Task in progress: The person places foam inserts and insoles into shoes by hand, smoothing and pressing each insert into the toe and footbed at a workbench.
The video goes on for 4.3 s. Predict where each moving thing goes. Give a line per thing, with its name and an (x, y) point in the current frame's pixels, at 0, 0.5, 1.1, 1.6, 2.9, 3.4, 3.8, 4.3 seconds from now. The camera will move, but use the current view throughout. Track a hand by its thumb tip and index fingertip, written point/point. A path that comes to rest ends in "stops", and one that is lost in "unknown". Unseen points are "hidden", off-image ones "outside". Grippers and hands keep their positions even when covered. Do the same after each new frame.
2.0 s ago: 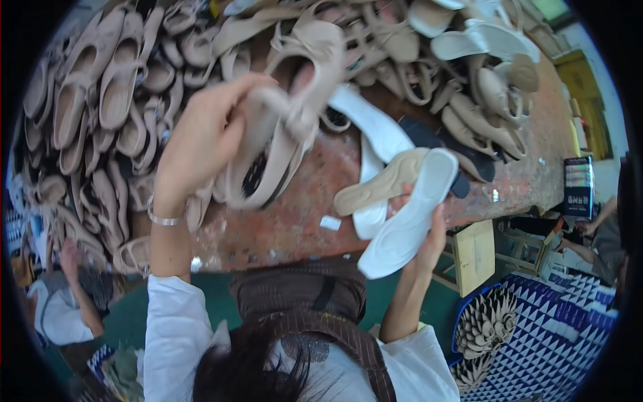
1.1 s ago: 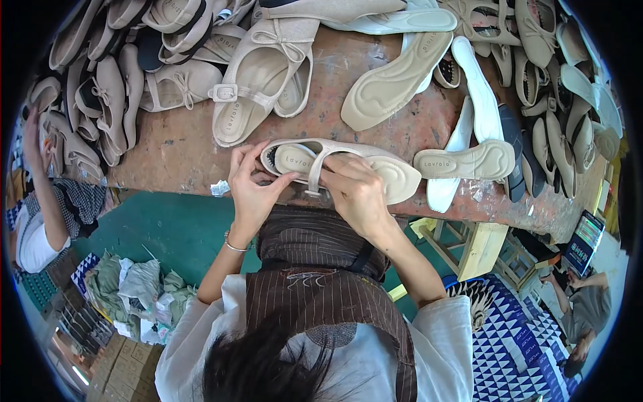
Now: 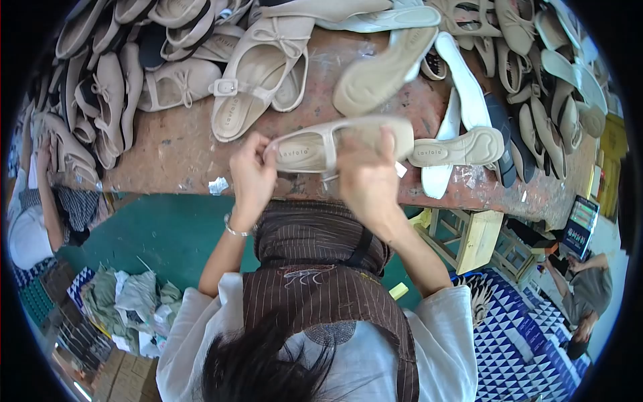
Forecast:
beige flat shoe with bow and strap: (337, 147) (357, 123) (359, 119) (356, 118) (158, 127) (158, 138) stops
beige flat shoe with bow and strap: hidden hidden hidden hidden (520, 15) (520, 15) (523, 21) (353, 159)
beige insole with white underside: (342, 147) (359, 157) (356, 127) hidden hidden hidden hidden hidden
beige insole with white underside: (455, 150) (455, 150) (455, 150) (455, 150) (530, 97) (527, 19) stops
beige insole with white underside: (464, 82) (464, 82) (464, 82) (464, 82) (494, 180) (527, 210) (422, 195) (436, 162)
beige insole with white underside: hidden hidden hidden hidden hidden (438, 56) (457, 66) (457, 66)
left hand: (273, 147)/(272, 151) (354, 211)/(359, 188) (349, 200)/(355, 182) (348, 201)/(356, 180) (171, 147)/(169, 134) (471, 84)/(462, 76) (512, 33)/(529, 17) (368, 181)/(375, 147)
right hand: (348, 170)/(342, 161) (362, 177)/(364, 156) (359, 141)/(361, 112) (353, 122)/(355, 107) (509, 162)/(520, 153) (542, 233)/(535, 219) (449, 185)/(416, 171) (463, 192)/(456, 172)

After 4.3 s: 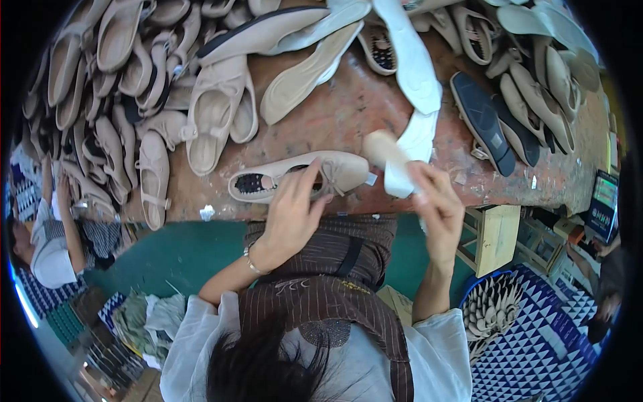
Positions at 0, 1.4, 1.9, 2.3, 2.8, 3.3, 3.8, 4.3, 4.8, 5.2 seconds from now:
beige flat shoe with bow and strap: (298, 177) (296, 182) (325, 151) (325, 138) (335, 136) (335, 132) (143, 142) (148, 150) stops
beige flat shoe with bow and strap: outside outside outside outside outside outside outside outside outside (324, 204)
beige flat shoe with bow and strap: (379, 46) (379, 46) (379, 46) (379, 46) (379, 46) (379, 46) (379, 46) (385, 41) (358, 103) (358, 103)
beige insole with white underside: (392, 164) (298, 184) (317, 157) (314, 142) (330, 140) (226, 142) (131, 155) (135, 157) (139, 158) (142, 159)
beige insole with white underside: (410, 55) (410, 55) (410, 55) (410, 55) (410, 55) (410, 55) (403, 49) (386, 161) (437, 156) (447, 176)
left hand: (323, 195)/(319, 161) (241, 171)/(239, 175) (313, 209)/(299, 213) (327, 217)/(326, 192) (327, 219)/(330, 194) (331, 213)/(330, 189) (143, 205)/(135, 198) (377, 18)/(400, 8) outside (358, 226)/(351, 199)
right hand: (418, 192)/(409, 170) (285, 208)/(273, 191) (327, 145)/(324, 123) (321, 151)/(314, 121) (327, 168)/(322, 148) (322, 133)/(326, 133) (412, 51)/(430, 41) (391, 163)/(393, 129) (471, 147)/(442, 127) (453, 185)/(444, 163)

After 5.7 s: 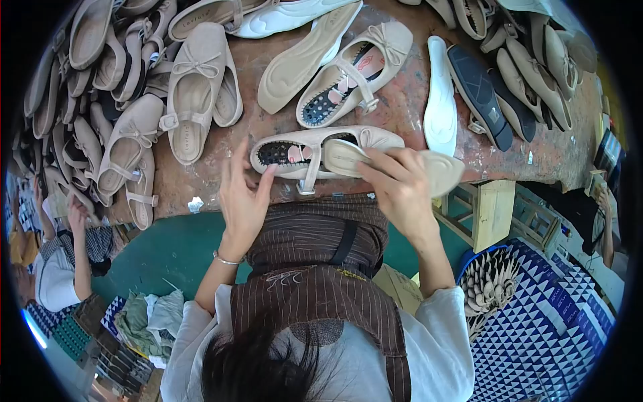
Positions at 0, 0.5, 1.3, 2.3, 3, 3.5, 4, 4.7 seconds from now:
beige flat shoe with bow and strap: (323, 154) (321, 151) (325, 158) (376, 131) (377, 124) (203, 86) (155, 126) (155, 126)
beige flat shoe with bow and strap: (355, 74) (355, 74) (355, 74) (355, 74) (355, 74) (355, 74) (355, 74) (331, 153)
beige insole with white underside: (392, 166) (333, 156) (334, 157) (375, 137) (286, 106) (202, 89) (179, 115) (155, 149)
beige insole with white underside: (440, 96) (440, 96) (440, 96) (440, 96) (440, 96) (437, 97) (441, 115) (408, 171)
left hand: (273, 169)/(252, 142) (286, 170)/(260, 141) (262, 146)/(262, 147) (356, 207)/(365, 180) (353, 208)/(363, 181) (174, 193)/(159, 185) (308, 135)/(311, 116) (277, 171)/(271, 151)
right hand: (378, 181)/(366, 165) (310, 170)/(298, 158) (328, 182)/(314, 164) (369, 158)/(384, 127) (375, 129)/(379, 127) (464, 108)/(467, 98) (439, 120)/(445, 102) (400, 187)/(391, 167)

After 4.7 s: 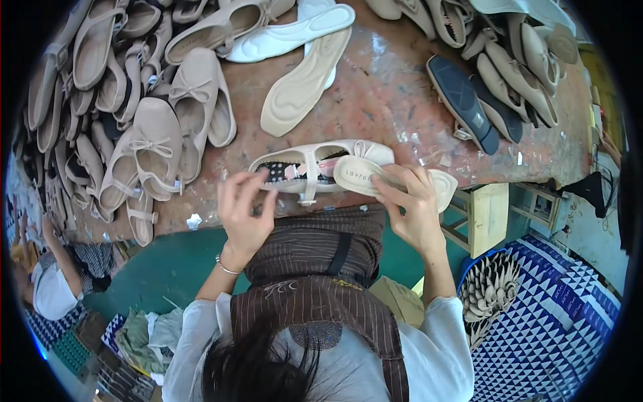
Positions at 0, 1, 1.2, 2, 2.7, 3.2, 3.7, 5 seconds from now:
beige flat shoe with bow and strap: (320, 169) (317, 165) (319, 169) (334, 139) (336, 121) (334, 119) (332, 125) (147, 110)
beige insole with white underside: (395, 182) (325, 168) (328, 172) (333, 136) (336, 124) (334, 123) (333, 121) hidden
left hand: (270, 188)/(263, 169) (272, 166)/(258, 153) (267, 159)/(262, 158) (308, 188)/(296, 190) (330, 203)/(333, 175) (326, 205)/(331, 180) (340, 188)/(337, 169) (255, 179)/(250, 149)
right hand: (387, 197)/(377, 179) (305, 178)/(291, 171) (303, 189)/(283, 172) (355, 112)/(361, 99) (333, 154)/(327, 124) (325, 130)/(326, 105) (356, 138)/(347, 131) (370, 174)/(362, 172)

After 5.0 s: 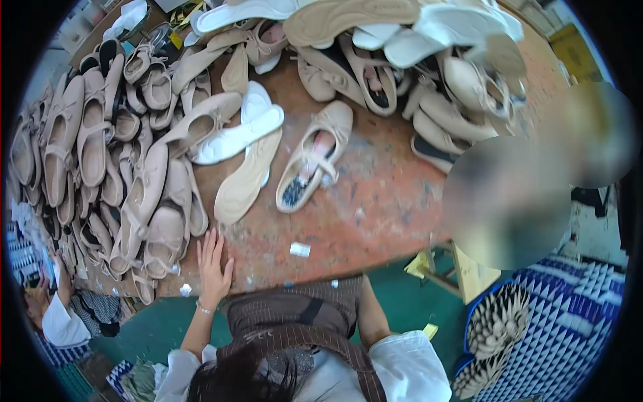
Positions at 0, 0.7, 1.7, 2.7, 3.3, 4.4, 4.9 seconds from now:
beige flat shoe with black sole: (314, 156) (314, 156) (302, 183) (305, 186) (306, 190) (309, 240) (310, 243)
beige insole with white underside: (499, 57) (499, 57) (532, 82) (448, 206) (425, 240) (319, 242) (321, 245)
beige insole with white underside: hidden hidden hidden (259, 148) (225, 169) stops
left hand: (228, 260)/(220, 236) (222, 256)/(219, 238) (281, 237)/(271, 222) (240, 66)/(231, 74) (305, 228)/(304, 223) (288, 263)/(258, 242) (267, 246)/(261, 242)
right hand: (343, 242)/(336, 241) (379, 257)/(377, 255) (558, 91)/(557, 88) (466, 205)/(470, 187) (424, 237)/(419, 218) (299, 254)/(290, 252) (302, 263)/(289, 251)

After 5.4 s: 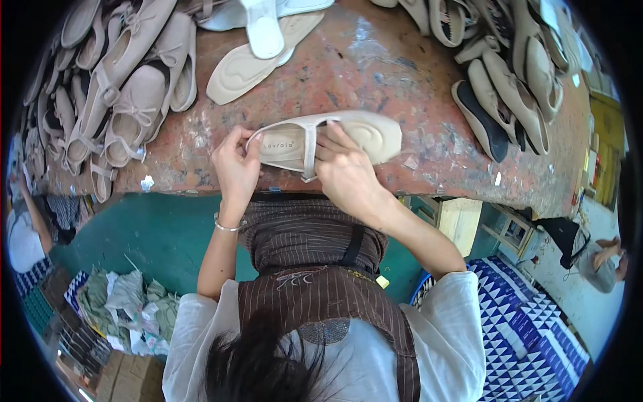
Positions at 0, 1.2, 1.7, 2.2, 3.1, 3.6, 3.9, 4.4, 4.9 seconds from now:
beige flat shoe with black sole: (321, 142) (337, 116) (342, 115) (344, 117) hidden hidden hidden hidden hidden
beige flat shoe with bow and strap: (447, 18) (447, 18) (447, 18) (447, 18) (447, 18) (447, 18) (448, 13) (318, 147) (308, 149)
beige insole with white underside: (330, 141) hidden hidden (343, 119) hidden outside outside outside hidden
beige insole with white underside: (262, 20) (262, 20) (262, 20) (262, 20) (262, 20) outside (408, 84) (454, 181) (386, 154)
left hand: (258, 139)/(257, 143) (334, 194)/(333, 169) (337, 191)/(335, 166) (341, 192)/(340, 164) unknown
right hand: (323, 172)/(317, 158) (330, 134)/(328, 108) (337, 129)/(340, 114) (339, 144)/(352, 113) (296, 14)/outside (270, 25)/(256, 13) (371, 126)/(369, 114) (444, 158)/(444, 131) (361, 161)/(353, 135)

